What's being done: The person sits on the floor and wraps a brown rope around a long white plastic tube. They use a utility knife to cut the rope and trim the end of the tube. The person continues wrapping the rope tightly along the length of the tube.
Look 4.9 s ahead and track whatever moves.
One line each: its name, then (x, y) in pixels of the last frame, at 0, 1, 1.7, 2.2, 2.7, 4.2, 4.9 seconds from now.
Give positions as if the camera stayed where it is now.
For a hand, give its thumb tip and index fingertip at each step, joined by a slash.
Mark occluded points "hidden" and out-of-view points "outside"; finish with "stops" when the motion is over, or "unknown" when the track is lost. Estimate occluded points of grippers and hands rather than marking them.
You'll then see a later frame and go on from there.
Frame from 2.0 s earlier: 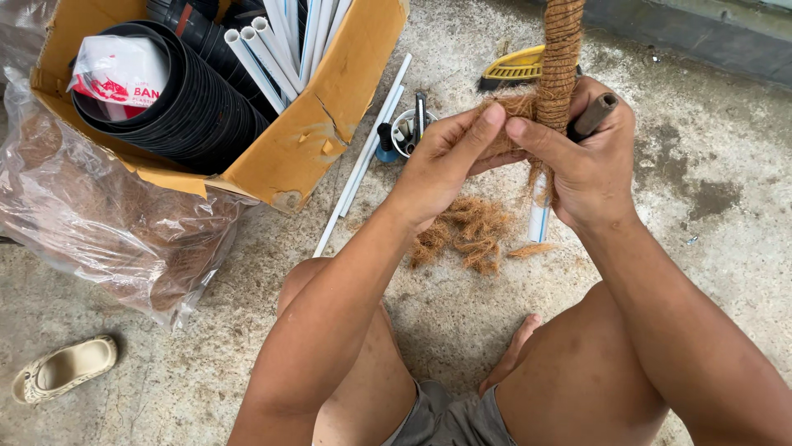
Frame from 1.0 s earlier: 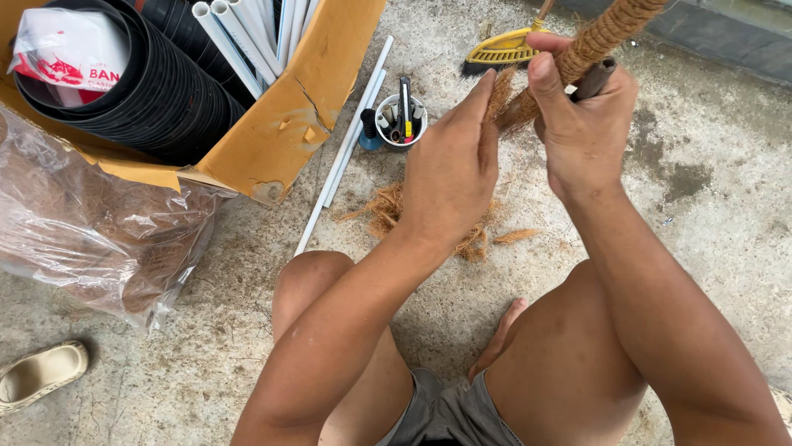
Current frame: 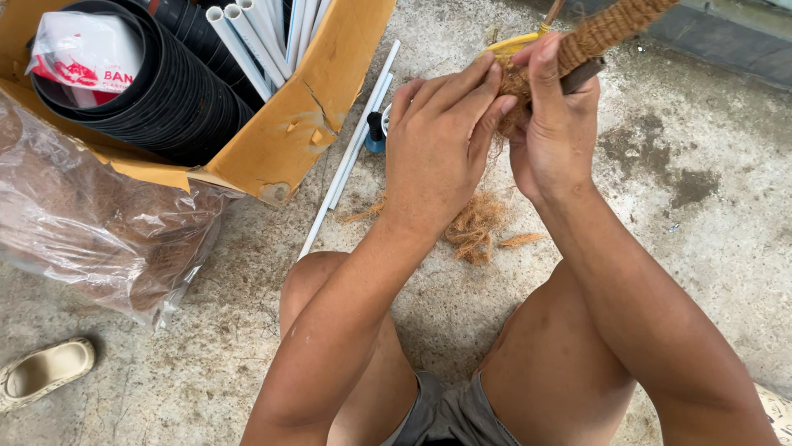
coir-wrapped white plastic tube: (588, 40) (561, 52) (540, 49) (531, 44) (651, 312) (430, 27) (547, 67)
dark thread spool: (582, 76) (601, 72) (603, 72) (483, 196) (591, 151) (484, 102) (415, 239)
left hand: (510, 106)/(497, 67) (517, 115)/(504, 74) (508, 106)/(500, 89) (493, 90)/(468, 83) (536, 231)/(517, 226) (453, 68)/(441, 74) (502, 94)/(490, 74)
right hand: (557, 51)/(528, 71) (584, 50)/(520, 73) (584, 50)/(553, 112) (466, 182)/(508, 196) (564, 192)/(598, 182) (474, 107)/(455, 112) (421, 237)/(441, 233)

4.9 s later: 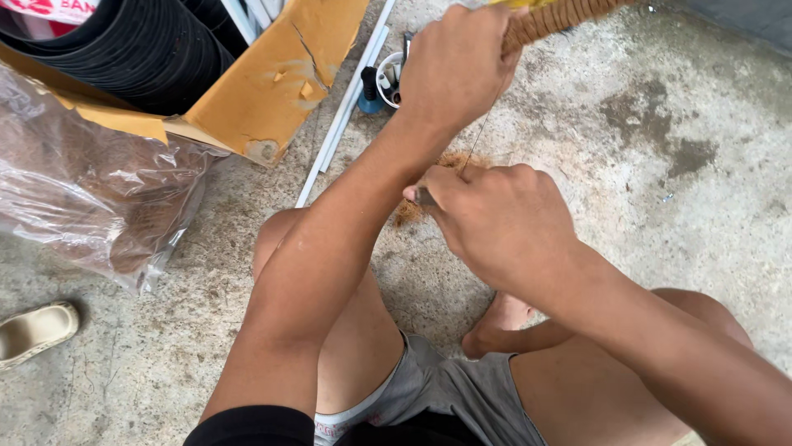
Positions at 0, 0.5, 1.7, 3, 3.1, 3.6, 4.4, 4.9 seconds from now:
coir-wrapped white plastic tube: (569, 12) (661, 290) outside (670, 199) (676, 246) (667, 338) outside outside
dark thread spool: (426, 197) hidden (542, 55) (552, 64) (562, 83) (599, 154) (567, 18) outside
left hand: (519, 44)/(506, 22) (549, 211)/(533, 209) outside (534, 158)/(527, 155) (540, 189)/(531, 192) (548, 223)/(536, 219) (475, 6)/(445, 38) outside
right hand: (432, 194)/(453, 190) (588, 111)/(628, 119) (505, 44)/(504, 95) (534, 91)/(566, 89) (567, 87)/(610, 97) (565, 160)/(595, 191) (529, 7)/(518, 60) outside/(515, 52)

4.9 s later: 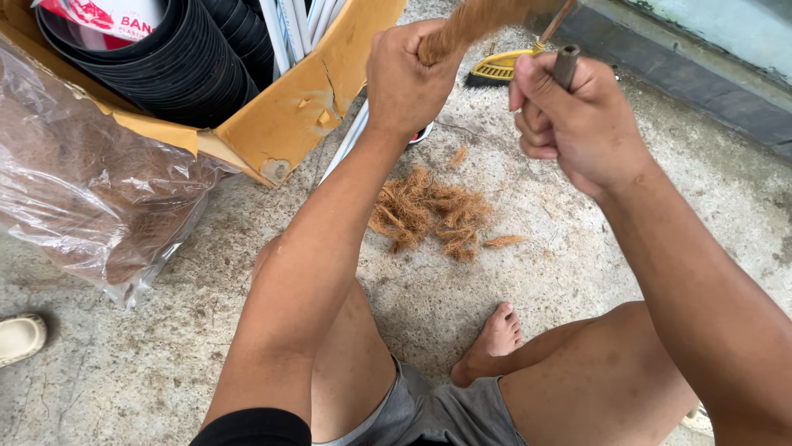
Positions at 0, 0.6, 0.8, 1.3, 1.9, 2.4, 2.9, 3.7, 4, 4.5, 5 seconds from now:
coir-wrapped white plastic tube: (483, 17) (467, 9) (531, 23) (628, 208) (613, 300) outside outside outside outside outside outside
dark thread spool: (563, 69) (587, 94) (461, 187) (524, 100) (541, 179) (504, 74) (501, 72) (521, 53) (553, 47) (475, 118) (464, 129)
left hand: (468, 35)/(456, 56) (483, 48)/(469, 76) (495, 68)/(479, 85) (518, 177)/(509, 179) (530, 209)/(516, 210) (454, 60)/(448, 61) (444, 62)/(436, 60) (458, 42)/(447, 62) (454, 13)/(437, 63) (452, 34)/(444, 36) (472, 39)/(469, 30)
right hand: (524, 63)/(522, 110) (546, 81)/(530, 115) (475, 187)/(467, 173) (509, 118)/(534, 111) (531, 174)/(529, 190) (484, 61)/(471, 93) (477, 63)/(465, 92) (496, 45)/(474, 63) (533, 37)/(512, 67) (443, 121)/(472, 137) (425, 135)/(469, 145)

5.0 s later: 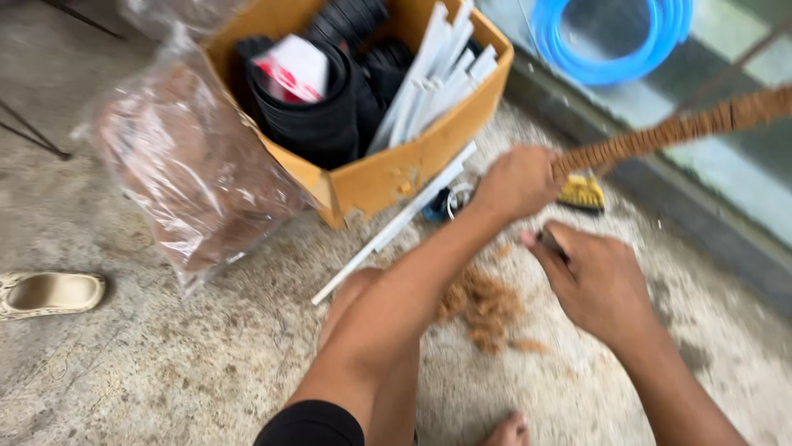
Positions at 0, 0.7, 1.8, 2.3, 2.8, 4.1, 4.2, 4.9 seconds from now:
coir-wrapped white plastic tube: (674, 131) (683, 364) (656, 214) (574, 128) (548, 107) (703, 367) (716, 390) (624, 418)
dark thread spool: (552, 245) (643, 234) hidden (592, 166) (614, 177) (622, 229) (674, 211) (615, 246)
left hand: (564, 177)/(562, 170) (589, 304)/(579, 304) (550, 213)/(544, 211) (557, 153)/(532, 162) (560, 136)/(537, 155) (594, 255)/(581, 256) (597, 287)/(583, 286) (561, 281)/(568, 277)
right hand: (519, 241)/(551, 259) (604, 243)/(641, 263) (567, 195)/(562, 208) (566, 154)/(558, 156) (598, 159)/(576, 165) (603, 234)/(621, 232) (636, 222)/(659, 227) (593, 236)/(610, 267)

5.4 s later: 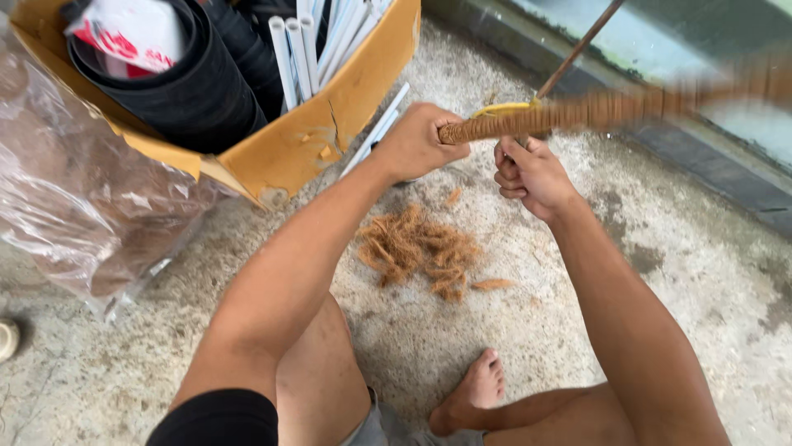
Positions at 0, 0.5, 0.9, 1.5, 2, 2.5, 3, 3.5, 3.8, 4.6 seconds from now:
coir-wrapped white plastic tube: (594, 110) (524, 47) (522, 43) (713, 192) (640, 350) (628, 376) (626, 381) (569, 128) (543, 102) (580, 291)
dark thread spool: (521, 140) (566, 113) (576, 125) (523, 169) (576, 242) (552, 262) (538, 253) (526, 194) (530, 172) (553, 232)
left hand: (469, 156)/(455, 152) (476, 108)/(479, 147) (495, 130)/(495, 137) (508, 192)/(510, 189) (548, 319)/(527, 290) (524, 329)/(506, 296) (509, 294)/(515, 273) (500, 186)/(490, 177) (497, 164)/(479, 165) (506, 254)/(509, 232)
right hand: (506, 131)/(508, 160) (551, 100)/(548, 134) (554, 113)/(552, 149) (521, 183)/(540, 183) (552, 260)/(603, 268) (530, 279)/(579, 285) (522, 266)/(541, 284) (508, 188)/(499, 195) (507, 169)/(502, 183) (532, 234)/(537, 233)

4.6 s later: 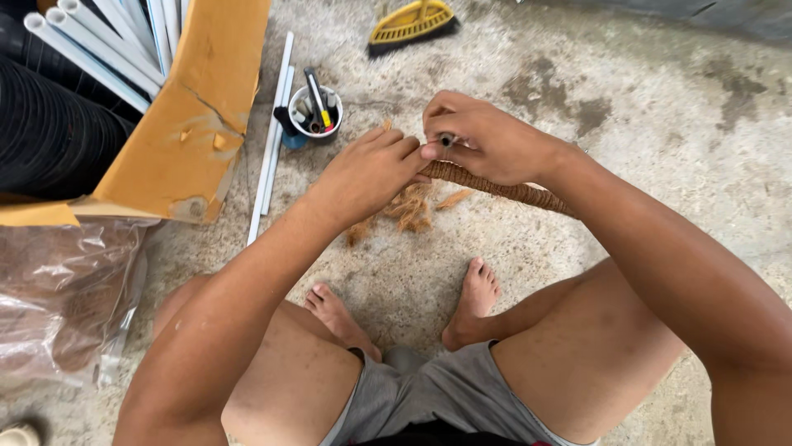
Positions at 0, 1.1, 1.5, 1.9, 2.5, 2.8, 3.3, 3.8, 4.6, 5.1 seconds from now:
coir-wrapped white plastic tube: (507, 190) (429, 189) (422, 103) (302, 191) (327, 204) (322, 209) (452, 112) (346, 221) (444, 138) (367, 199)
dark thread spool: (449, 141) (465, 112) (424, 115) (396, 116) (405, 100) (386, 109) (497, 133) (466, 138) (527, 160) (456, 153)
left hand: (422, 181)/(417, 156) (423, 120)/(419, 107) (409, 118)/(411, 102) (413, 164)/(411, 176) (436, 163)/(427, 158) (432, 157)/(420, 157) (445, 114)/(452, 139) (467, 194)/(453, 221) (434, 103)/(453, 161) (474, 194)/(451, 214)
right hand: (427, 154)/(435, 148) (439, 88)/(437, 114) (433, 97)/(414, 101) (391, 130)/(414, 139) (391, 121)/(418, 106) (383, 129)/(411, 112) (480, 132)/(473, 154) (444, 158)/(464, 167) (515, 152)/(497, 159) (434, 170)/(461, 176)

